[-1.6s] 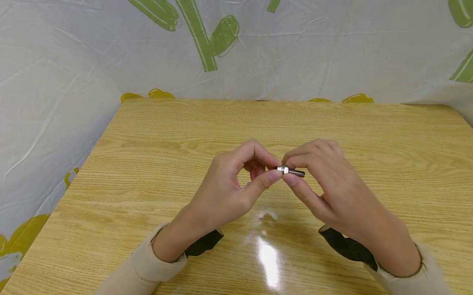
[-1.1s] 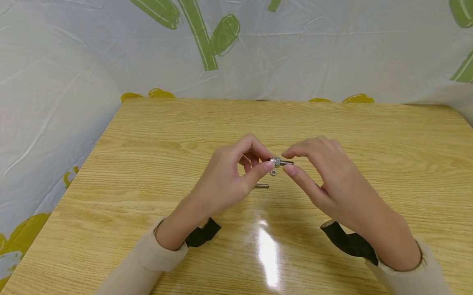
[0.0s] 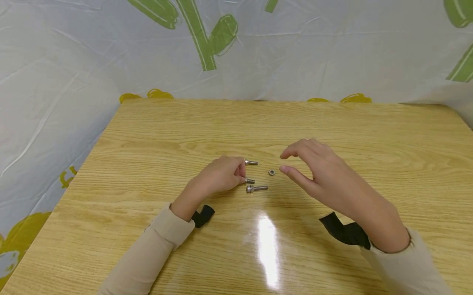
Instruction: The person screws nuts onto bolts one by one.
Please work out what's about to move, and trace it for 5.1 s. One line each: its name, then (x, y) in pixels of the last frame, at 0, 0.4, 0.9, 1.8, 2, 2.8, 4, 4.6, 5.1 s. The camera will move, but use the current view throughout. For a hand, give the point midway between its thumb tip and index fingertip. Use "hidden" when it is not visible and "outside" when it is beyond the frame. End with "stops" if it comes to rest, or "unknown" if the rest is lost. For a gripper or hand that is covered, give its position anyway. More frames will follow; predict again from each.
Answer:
silver bolt: (251, 162) (251, 162) (250, 162) (252, 167) (253, 168) (251, 161) (263, 155) (270, 156) (274, 158)
left hand: (252, 180) (252, 176) (254, 163) (255, 167) (255, 169) (253, 163) (265, 157) (272, 157) (275, 159)
right hand: (291, 166) (289, 169) (286, 170) (285, 172) (285, 172) (283, 170) (282, 180) (288, 185) (287, 184)

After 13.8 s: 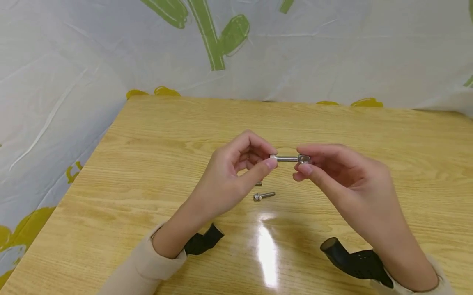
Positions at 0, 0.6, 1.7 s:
silver bolt: (285, 159) (290, 167) (293, 166)
silver hex nut: (305, 160) (303, 169) (310, 168)
right hand: (311, 164) (306, 174) (320, 169)

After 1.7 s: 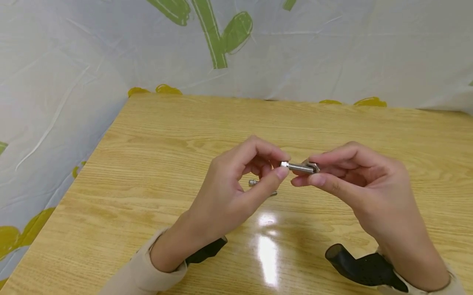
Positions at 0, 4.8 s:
silver hex nut: (313, 169) (300, 169)
right hand: (324, 170) (313, 172)

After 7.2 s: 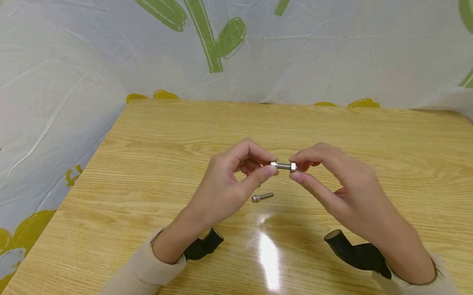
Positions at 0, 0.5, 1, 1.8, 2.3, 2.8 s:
right hand: (302, 172) (308, 173) (303, 170) (305, 171) (298, 178) (311, 176)

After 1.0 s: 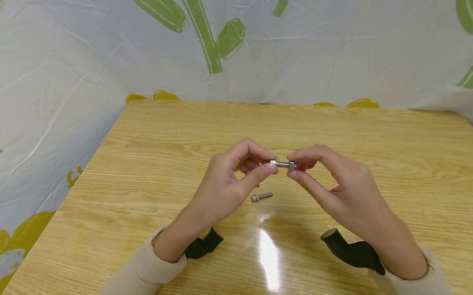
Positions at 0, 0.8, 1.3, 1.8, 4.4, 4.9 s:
right hand: (301, 170) (304, 171) (297, 178) (310, 176) unknown

